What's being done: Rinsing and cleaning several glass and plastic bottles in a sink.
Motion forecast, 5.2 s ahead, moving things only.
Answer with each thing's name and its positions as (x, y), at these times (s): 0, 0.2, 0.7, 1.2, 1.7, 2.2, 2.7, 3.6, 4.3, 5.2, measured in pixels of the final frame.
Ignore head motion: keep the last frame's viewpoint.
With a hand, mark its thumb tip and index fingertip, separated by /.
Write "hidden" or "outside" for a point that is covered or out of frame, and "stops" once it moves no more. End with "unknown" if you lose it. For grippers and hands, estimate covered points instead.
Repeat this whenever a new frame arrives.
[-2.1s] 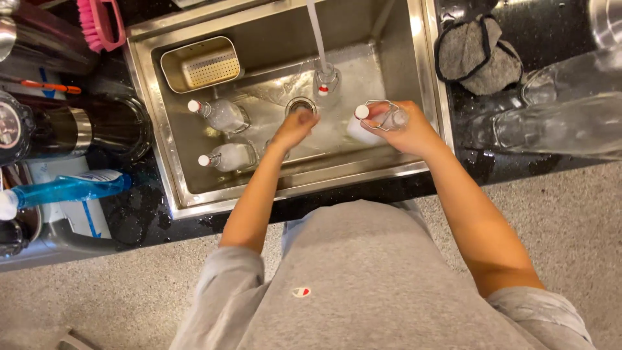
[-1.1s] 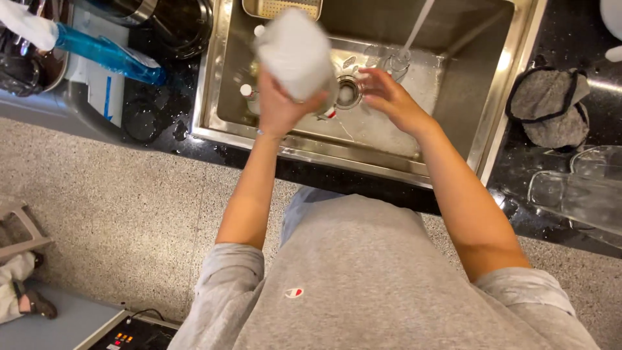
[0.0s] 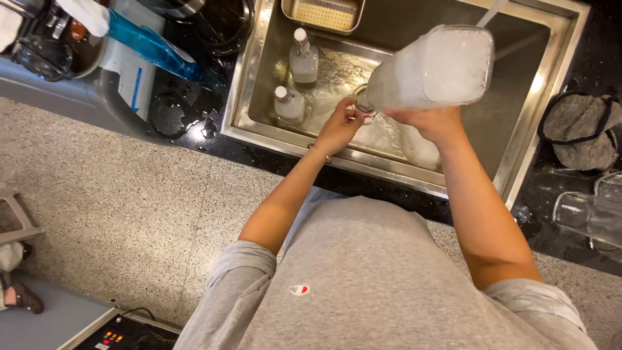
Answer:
clear square swing-top glass bottle: (426, 71) (409, 69) (398, 81) (384, 92) (419, 79) (415, 72) (408, 77) (411, 57) (392, 54) (398, 37)
left hand: (363, 117)/(355, 100) (351, 100)/(348, 95) (349, 93)/(372, 98) (356, 94)/(386, 97) (388, 79)/(416, 87) (384, 77)/(413, 85) (372, 81)/(403, 88) (351, 71)/(393, 79) (359, 72)/(400, 86) (363, 54)/(403, 77)
right hand: (389, 113)/(408, 75) (378, 111)/(395, 78) (373, 118)/(383, 83) (376, 133)/(401, 71) (407, 119)/(426, 68) (408, 124)/(418, 67) (389, 117)/(401, 70) (392, 109)/(396, 52) (388, 107)/(400, 40) (396, 95)/(412, 17)

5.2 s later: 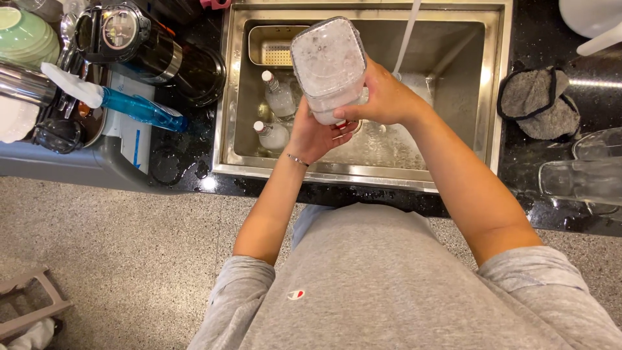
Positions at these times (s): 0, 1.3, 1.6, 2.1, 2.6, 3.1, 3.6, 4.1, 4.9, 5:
clear square swing-top glass bottle: (330, 70) (325, 71) (327, 132) (320, 112) (312, 82) (307, 82) (301, 88) (322, 74) (410, 67) (410, 69)
clear square swing-top glass bottle: (395, 82) (395, 82) (395, 82) (395, 82) (395, 82) (373, 88) (374, 85) (378, 85) (456, 93) (458, 92)
left hand: (308, 89)/(349, 100) (321, 96)/(351, 104) (304, 96)/(330, 102) (250, 65)/(270, 67) (288, 81)/(279, 68) (313, 101)/(302, 86) (306, 108)/(298, 96) (333, 102)/(323, 86) (395, 90)/(394, 74) (394, 91)/(392, 75)
right hand: (336, 117)/(335, 53) (334, 119)/(340, 41) (335, 157)/(328, 97) (355, 139)/(356, 106) (385, 94)/(402, 71) (364, 97)/(374, 80) (364, 89)/(367, 82) (375, 94)/(381, 97) (421, 119)/(422, 128) (421, 119)/(423, 127)

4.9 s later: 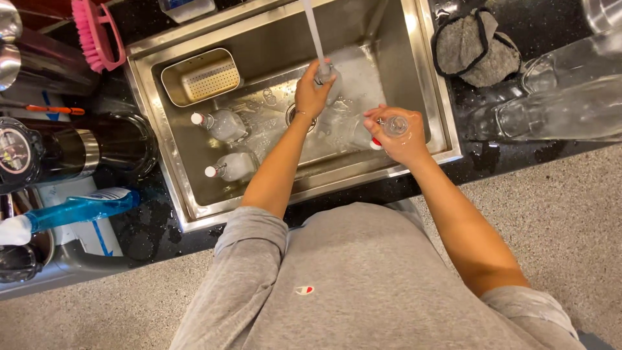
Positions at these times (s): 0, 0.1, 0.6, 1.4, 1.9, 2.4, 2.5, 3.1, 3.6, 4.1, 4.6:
clear square swing-top glass bottle: (328, 85) (330, 87) (303, 114) stops
clear square swing-top glass bottle: (377, 131) (377, 132) (369, 151) (177, 212) (202, 209) (220, 213) (265, 151) (234, 187) (206, 227) (216, 221) (175, 258)
left hand: (336, 79)/(328, 61) (335, 81)/(327, 64) (319, 115)/(290, 96) (179, 156)/(182, 131) (285, 150)/(237, 89) (246, 130)/(259, 90) (280, 131)/(282, 121) (311, 158)/(288, 129) (304, 150)/(272, 120) (301, 154)/(264, 111) (300, 148)/(269, 113)
right hand: (366, 122)/(371, 128) (365, 123)/(371, 128) (374, 111)/(377, 117) (327, 140)/(307, 111) (294, 154)/(282, 119) (305, 152)/(290, 92) (310, 147)/(300, 88) (275, 163)/(266, 106) (266, 156)/(256, 95) (269, 142)/(264, 89) (266, 157)/(253, 94)

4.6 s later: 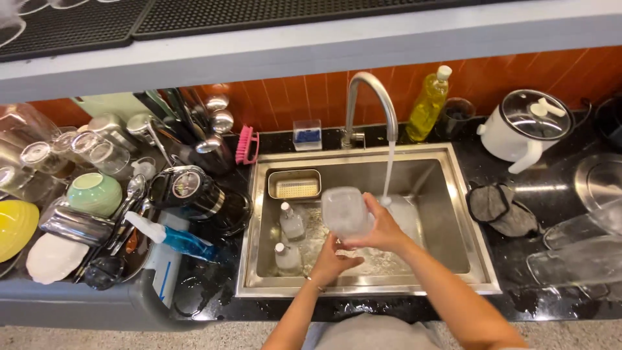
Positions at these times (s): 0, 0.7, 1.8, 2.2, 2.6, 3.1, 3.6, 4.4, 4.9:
clear square swing-top glass bottle: (346, 214) (358, 213) (361, 213) (362, 212) (363, 209) (367, 205) (391, 203) (506, 200) (444, 181)
left hand: (359, 257)/(340, 227) (362, 249)/(350, 223) (371, 252)/(358, 223) (370, 251)/(357, 221) (369, 249)/(357, 219) (370, 247)/(360, 218) (382, 245)/(374, 218) (423, 189)/(423, 192) (413, 212)/(402, 190)
right hand: (343, 243)/(347, 201) (349, 246)/(354, 204) (354, 246)/(359, 202) (356, 247)/(361, 204) (356, 245)/(362, 201) (359, 241)/(366, 200) (375, 238)/(386, 199) (490, 207)/(512, 195) (446, 188)/(443, 181)

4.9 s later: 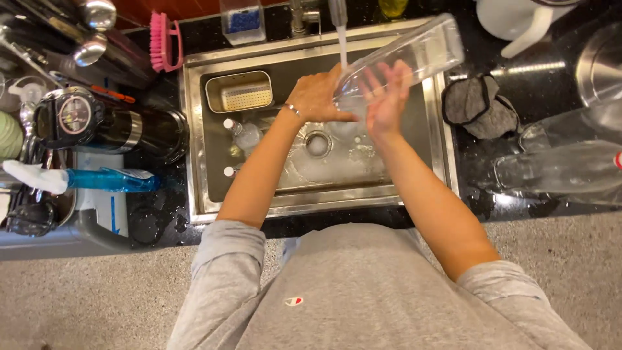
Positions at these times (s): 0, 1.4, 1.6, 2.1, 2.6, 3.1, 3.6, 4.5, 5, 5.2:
clear square swing-top glass bottle: (398, 63) (369, 117) (369, 105) (361, 94) (356, 109) stops
left hand: (356, 110)/(346, 81) (322, 108)/(337, 86) (332, 93)/(345, 71) (380, 122)/(377, 110) (351, 77)/(338, 60) (351, 74)/(348, 61) stops
right hand: (400, 73)/(402, 61) (390, 148)/(401, 114) (373, 148)/(389, 115) (357, 146)/(371, 117) (352, 148)/(368, 123) (351, 150)/(370, 125) (352, 149)/(370, 121) (350, 153)/(366, 119) stops

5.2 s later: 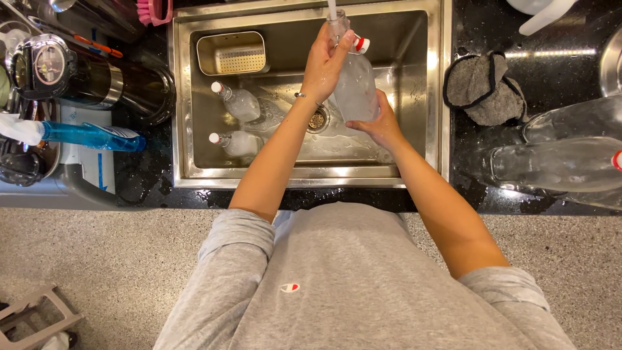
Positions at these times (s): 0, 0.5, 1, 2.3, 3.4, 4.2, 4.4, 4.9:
clear square swing-top glass bottle: (354, 78) (331, 79) (290, 68) (333, 70) (330, 61) (355, 59) (377, 65) (411, 102)
left hand: (350, 35)/(348, 22) (332, 32)/(326, 14) (201, 21)/(205, 33) (308, 103)/(318, 97) (305, 97)/(316, 88) (290, 87)/(307, 99) (321, 121)/(327, 86) (342, 151)/(341, 104)
right hand: (346, 126)/(365, 89) (379, 94)/(359, 90) (373, 92)/(350, 98) (308, 86)/(330, 49) (312, 77)/(337, 32) (354, 77)/(371, 7) (388, 90)/(397, 1) (411, 136)/(435, 63)

